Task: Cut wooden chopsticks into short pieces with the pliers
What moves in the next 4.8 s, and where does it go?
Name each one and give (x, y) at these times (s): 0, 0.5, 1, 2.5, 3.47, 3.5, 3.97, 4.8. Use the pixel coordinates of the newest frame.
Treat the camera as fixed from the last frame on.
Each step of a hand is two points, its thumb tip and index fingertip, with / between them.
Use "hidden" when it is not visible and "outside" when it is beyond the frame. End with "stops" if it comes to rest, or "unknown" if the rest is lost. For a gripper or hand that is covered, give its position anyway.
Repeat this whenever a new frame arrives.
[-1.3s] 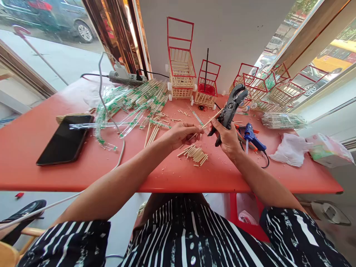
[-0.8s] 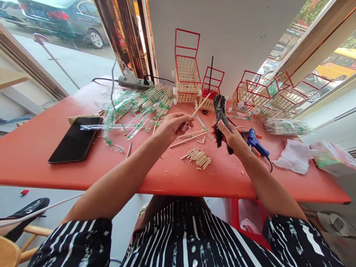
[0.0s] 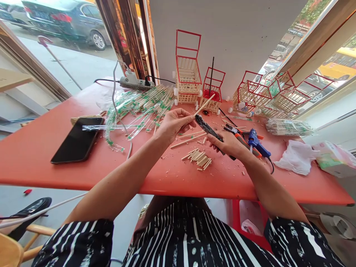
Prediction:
black cutting pliers: (210, 130) (207, 130) (208, 128) (206, 129) (208, 126) (208, 126) (210, 125) (214, 124)
wooden chopstick: (202, 107) (205, 115) (200, 122) (206, 118) (204, 118) (204, 118) (203, 117) (207, 115)
left hand: (194, 116)/(189, 118) (201, 122)/(189, 120) (190, 115)/(191, 118) (196, 126)/(197, 131) (199, 115)/(197, 128) (198, 112)/(197, 126) (192, 107)/(194, 125) (195, 105)/(196, 122)
right hand: (204, 135)/(209, 144) (204, 135)/(206, 144) (204, 134)/(210, 145) (201, 135)/(210, 146) (205, 131)/(213, 145) (205, 130)/(213, 145) (207, 128)/(212, 143) (212, 127)/(212, 144)

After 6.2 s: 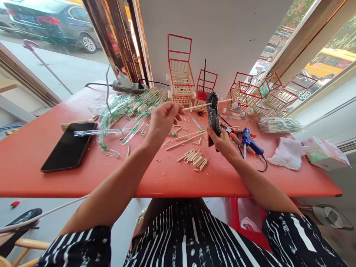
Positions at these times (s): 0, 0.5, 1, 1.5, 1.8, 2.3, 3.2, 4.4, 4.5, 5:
black cutting pliers: (214, 117) (203, 122) (202, 124) (197, 128) (196, 129) (195, 129) (195, 130) (226, 110) (223, 110) (223, 112)
wooden chopstick: (207, 105) (203, 109) (203, 110) (197, 114) (195, 117) (194, 117) (191, 118) (188, 123) hidden hidden
left hand: (179, 106)/(183, 111) (188, 119)/(188, 124) (185, 121)/(187, 126) (184, 123)/(183, 131) (183, 125)/(182, 134) (182, 127)/(180, 135) (184, 129)/(179, 138) (187, 127)/(182, 131) (193, 129)/(188, 132) (198, 132)/(200, 130)
right hand: (205, 125)/(209, 140) (199, 132)/(212, 141) (199, 133)/(212, 142) (194, 136)/(209, 144) (194, 137)/(208, 144) (194, 138)/(207, 144) (194, 138)/(207, 145) (218, 115)/(218, 132) stops

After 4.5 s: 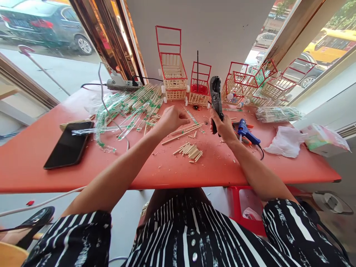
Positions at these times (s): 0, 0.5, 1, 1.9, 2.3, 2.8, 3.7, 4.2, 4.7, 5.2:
black cutting pliers: (216, 101) (216, 102) (215, 104) (208, 108) (207, 108) (204, 108) (209, 102) (212, 101) (211, 100) (200, 114)
wooden chopstick: hidden hidden hidden (176, 115) (173, 113) (188, 120) (193, 128) (196, 133) (193, 123) (183, 116)
left hand: (188, 122)/(183, 125) (195, 125)/(196, 123) (193, 124)/(193, 125) (178, 117)/(178, 116) (179, 115)/(176, 112) (191, 118)/(189, 119) (198, 128)/(197, 127) (206, 131)/(201, 131) (200, 123)/(196, 126) (190, 116)/(187, 119)
right hand: (209, 107)/(212, 124) (208, 107)/(211, 125) (207, 110)/(210, 125) (201, 117)/(207, 129) (201, 118)/(207, 130) (194, 122)/(197, 132) (197, 119)/(201, 126) (196, 119)/(201, 123) (202, 114)/(204, 123) (202, 117)/(204, 132)

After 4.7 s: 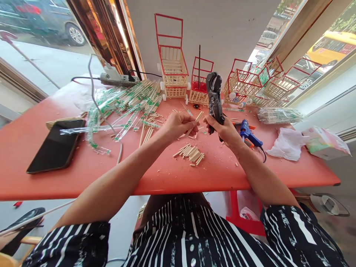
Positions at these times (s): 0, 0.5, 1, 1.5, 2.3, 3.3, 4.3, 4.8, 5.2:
black cutting pliers: (215, 100) (203, 114) (200, 115) (198, 117) (198, 111) (198, 119) stops
wooden chopstick: (194, 124) (184, 116) (182, 116) (181, 120) (176, 118) (180, 119) (182, 115) stops
left hand: (202, 124)/(198, 127) (191, 116)/(189, 119) (188, 118)/(185, 123) (189, 121)/(185, 124) (186, 118)/(181, 121) (188, 118)/(185, 121) (184, 117)/(184, 120) (184, 114)/(184, 118) (184, 117)/(181, 119)
right hand: (206, 115)/(206, 124) (206, 118)/(206, 133) (202, 120)/(204, 133) (200, 123)/(210, 136) (203, 116)/(211, 132) (202, 119)/(204, 137) (202, 121)/(208, 136) (204, 119)/(202, 136) (201, 118)/(206, 136)

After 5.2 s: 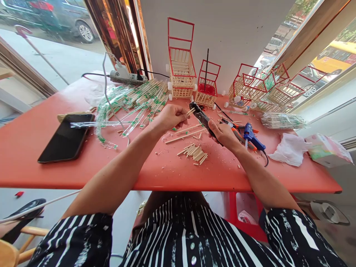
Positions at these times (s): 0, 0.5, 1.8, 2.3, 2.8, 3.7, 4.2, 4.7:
black cutting pliers: (203, 119) (220, 106) (252, 95) (235, 101) (236, 100) (228, 103) (234, 104) (252, 102)
wooden chopstick: (187, 114) (190, 117) (229, 141) stops
short wooden stick: hidden hidden hidden hidden hidden (207, 117) (211, 127) (223, 126)
left hand: (189, 117)/(187, 120) (189, 122)/(187, 124) (236, 160)/(235, 165) unknown
right hand: (207, 120)/(210, 138) (233, 107)/(211, 125) (262, 99)/(230, 104) (246, 102)/(224, 107) (247, 101)/(226, 115) (236, 103)/(218, 119) (219, 113)/(218, 118) (232, 104)/(231, 111)

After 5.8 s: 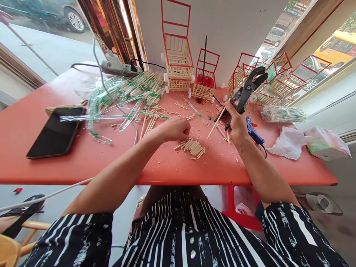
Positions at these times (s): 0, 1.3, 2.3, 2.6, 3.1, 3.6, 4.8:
black cutting pliers: (245, 94) (238, 104) (216, 98) (213, 101) (214, 101) (209, 111) (200, 115)
short wooden stick: (216, 122) (212, 124) (204, 118) (202, 120) (203, 119) (188, 95) hidden
wooden chopstick: hidden hidden hidden hidden hidden (194, 75) (199, 95)
left hand: (184, 137)/(183, 139) (214, 134)/(204, 134) (211, 123)/(204, 125) (209, 125)/(204, 127) (213, 122)/(204, 126) (195, 99)/(189, 102) (195, 113)/(191, 115)
right hand: (224, 99)/(224, 105) (220, 101)/(219, 111) (203, 113)/(207, 122) (200, 117)/(206, 124) (200, 115)/(207, 123) (210, 116)/(210, 126) (200, 121)/(214, 130)

